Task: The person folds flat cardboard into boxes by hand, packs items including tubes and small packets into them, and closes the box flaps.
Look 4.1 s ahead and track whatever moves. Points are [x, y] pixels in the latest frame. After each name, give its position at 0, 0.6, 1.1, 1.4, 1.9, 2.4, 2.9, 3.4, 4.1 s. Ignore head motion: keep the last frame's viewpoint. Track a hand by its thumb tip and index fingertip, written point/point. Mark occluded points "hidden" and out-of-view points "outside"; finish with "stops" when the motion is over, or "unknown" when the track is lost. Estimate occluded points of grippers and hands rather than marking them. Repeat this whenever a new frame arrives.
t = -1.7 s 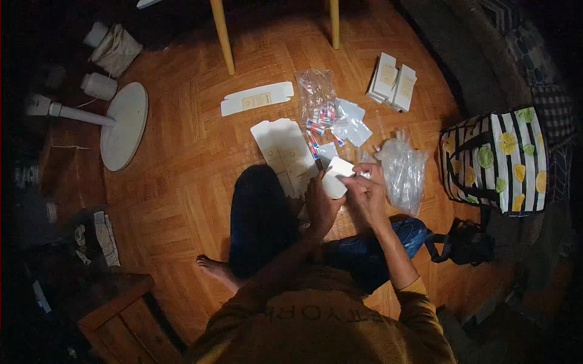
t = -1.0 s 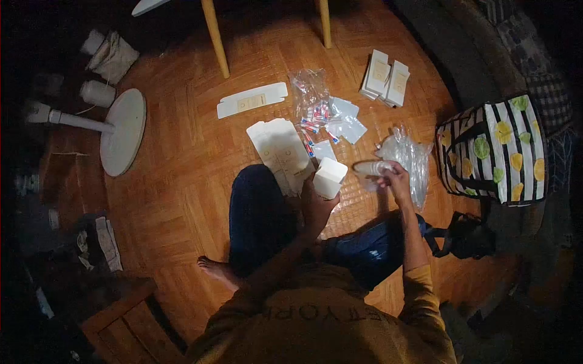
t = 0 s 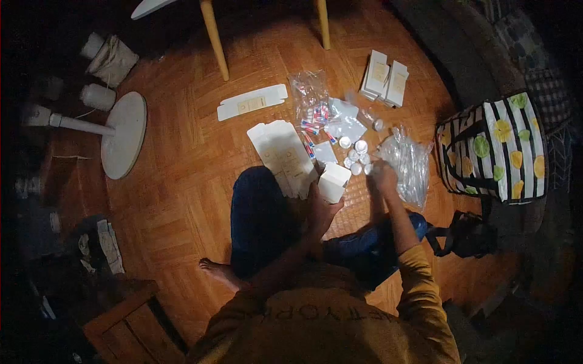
white cardboard box with tan label: [333, 183] [352, 186] [353, 240] [354, 249] [355, 254] stops
small round white piece: [369, 169] [361, 178] hidden hidden hidden hidden hidden hidden hidden
left hand: [344, 198]/[320, 178] [364, 199]/[341, 172] [354, 221]/[352, 202] [352, 218]/[356, 212] [357, 215]/[365, 209] [366, 221]/[367, 221] [369, 217]/[366, 220] [370, 223]/[370, 218] [364, 226]/[368, 223]
right hand: [371, 169]/[377, 161] [367, 188]/[369, 178] [367, 220]/[378, 204] [376, 224]/[376, 220] [380, 226]/[379, 220] [377, 224]/[375, 220] [378, 220]/[374, 220] [379, 220]/[376, 219] [378, 229]/[378, 221]

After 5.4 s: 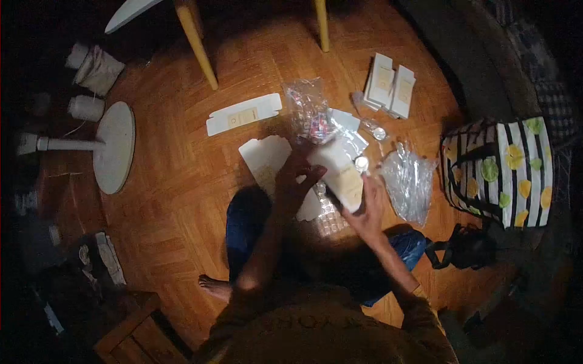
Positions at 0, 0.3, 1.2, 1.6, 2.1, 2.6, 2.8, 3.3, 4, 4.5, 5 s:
white cardboard box with tan label: [340, 175] [352, 220] [403, 277] [389, 251] [356, 227] [352, 244] [354, 250] [361, 277] [356, 295] [354, 293] [357, 279]
long thin item in clear wrapper: hidden hidden hidden hidden [424, 146] [417, 177] [431, 220] [390, 256] [377, 260] hidden hidden
left hand: [323, 170]/[313, 150] [343, 213]/[345, 196] [384, 302]/[405, 292] [379, 255]/[389, 249] [359, 221]/[350, 221] [356, 229]/[352, 228] [360, 228]/[352, 231] [369, 241]/[371, 240] [367, 249]/[369, 253] [364, 248]/[368, 252] [363, 245]/[367, 242]
right hand: [347, 206]/[366, 173] [351, 241]/[370, 215] [382, 251]/[411, 245] [381, 220]/[397, 197] [439, 133]/[438, 131] [423, 166]/[425, 161] [485, 192]/[484, 180] [423, 222]/[427, 209] [384, 262]/[380, 253] [364, 261]/[367, 260] [379, 262]/[381, 254]

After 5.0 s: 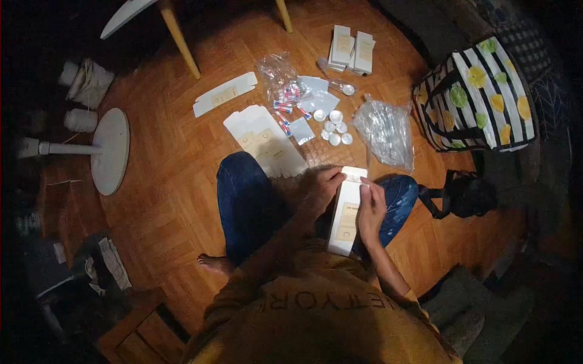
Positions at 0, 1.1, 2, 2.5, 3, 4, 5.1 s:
white cardboard box with tan label: [347, 213] [351, 217] [352, 218] [350, 222] [325, 126] [359, 50] [359, 50]
white cardboard box with tan label: hidden hidden [269, 140] [269, 140] [269, 140] [275, 143] [326, 183]
left hand: [345, 177]/[350, 177] [362, 185]/[364, 182] [353, 177]/[365, 181] [356, 192]/[360, 186] [305, 133]/[295, 114] [279, 151]/[262, 145] [333, 185]/[346, 177]
right hand: [363, 187]/[364, 182] [370, 176]/[366, 176] [371, 184]/[370, 182] [366, 197]/[365, 189] [321, 152]/[339, 119] [288, 158]/[296, 153] [362, 157]/[367, 147]

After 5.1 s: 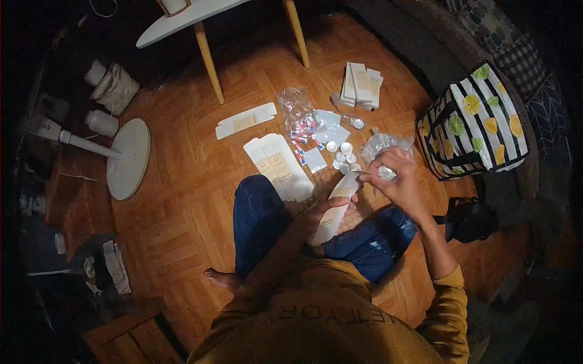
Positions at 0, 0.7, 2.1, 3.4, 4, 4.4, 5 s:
white cardboard box with tan label: [336, 207] [333, 192] [342, 208] [353, 243] [353, 242] [349, 246] [326, 185]
left hand: [344, 202]/[355, 197] [345, 175]/[349, 175] [326, 165]/[339, 164] [356, 206]/[378, 220] [362, 217]/[375, 220] [351, 205]/[367, 220] [340, 194]/[314, 163]
right hand: [368, 176]/[373, 168] [345, 206]/[346, 200] [350, 222]/[341, 233] [366, 202]/[364, 202] [364, 197]/[359, 197] [360, 207]/[355, 200] [343, 181]/[344, 176]

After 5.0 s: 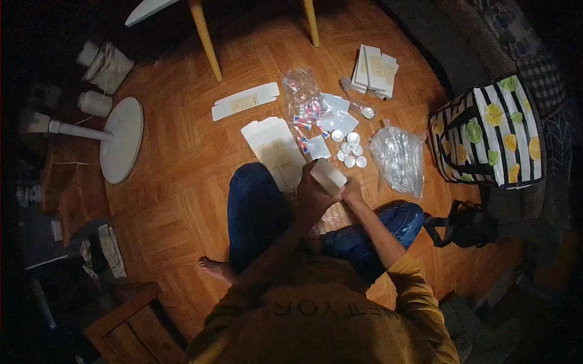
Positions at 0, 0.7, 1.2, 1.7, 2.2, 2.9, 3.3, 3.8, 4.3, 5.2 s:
white cardboard box with tan label: [328, 177] [342, 171] [339, 171] [343, 170] [316, 175] [334, 179] [336, 183] [341, 187] [328, 178] [327, 173]
small pale sachet: [318, 147] [318, 147] [318, 147] [318, 147] [318, 147] [335, 171] [343, 181] [343, 181] hidden hidden
small red, white and blue tube: [323, 132] [323, 132] [323, 132] [323, 132] [323, 132] [323, 132] [323, 132] [323, 132] [323, 132] [335, 167]
small round white piece: [362, 162] [348, 164] hidden hidden hidden hidden hidden hidden hidden hidden
long thin item in clear wrapper: hidden hidden [391, 139] [352, 158] hidden hidden hidden hidden hidden hidden
left hand: [345, 198]/[318, 162] [350, 179]/[335, 158] [346, 184]/[330, 160] [351, 182]/[331, 160] [331, 184]/[307, 171] [339, 189]/[319, 165] [345, 194]/[326, 170] [345, 198]/[328, 172] [340, 187]/[318, 165] [344, 182]/[315, 161]
right hand: [346, 175]/[348, 170] [358, 170]/[358, 163] [390, 150]/[396, 147] [370, 149]/[374, 146] [315, 159]/[312, 156] [349, 165]/[347, 161] [351, 182]/[342, 176] [348, 179]/[352, 179] [337, 181]/[331, 178] [335, 168]/[337, 158]

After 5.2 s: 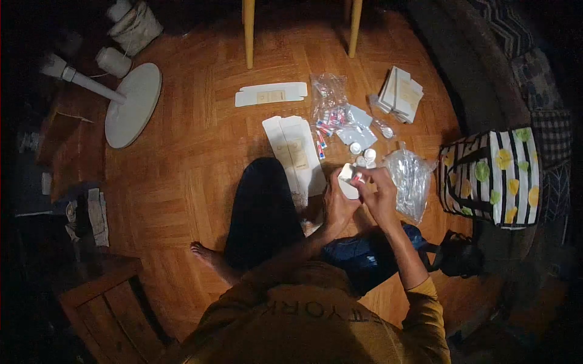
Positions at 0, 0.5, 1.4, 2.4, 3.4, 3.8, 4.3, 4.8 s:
white cardboard box with tan label: [348, 183] [353, 247] [362, 261] [362, 261] [364, 259] [365, 260] [356, 254] [352, 185]
left hand: [363, 194]/[339, 169] [371, 232]/[358, 210] [377, 230]/[381, 217] [374, 248]/[382, 255] [377, 250]/[382, 256] [379, 248]/[384, 249] [370, 229]/[370, 220] [348, 151]/[345, 148]
right hand: [360, 180]/[363, 171] [379, 234]/[379, 222] [386, 240]/[387, 231] [388, 241]/[390, 234] [390, 237]/[389, 231] [390, 242]/[391, 236] [367, 241]/[382, 224] [350, 222]/[373, 195]

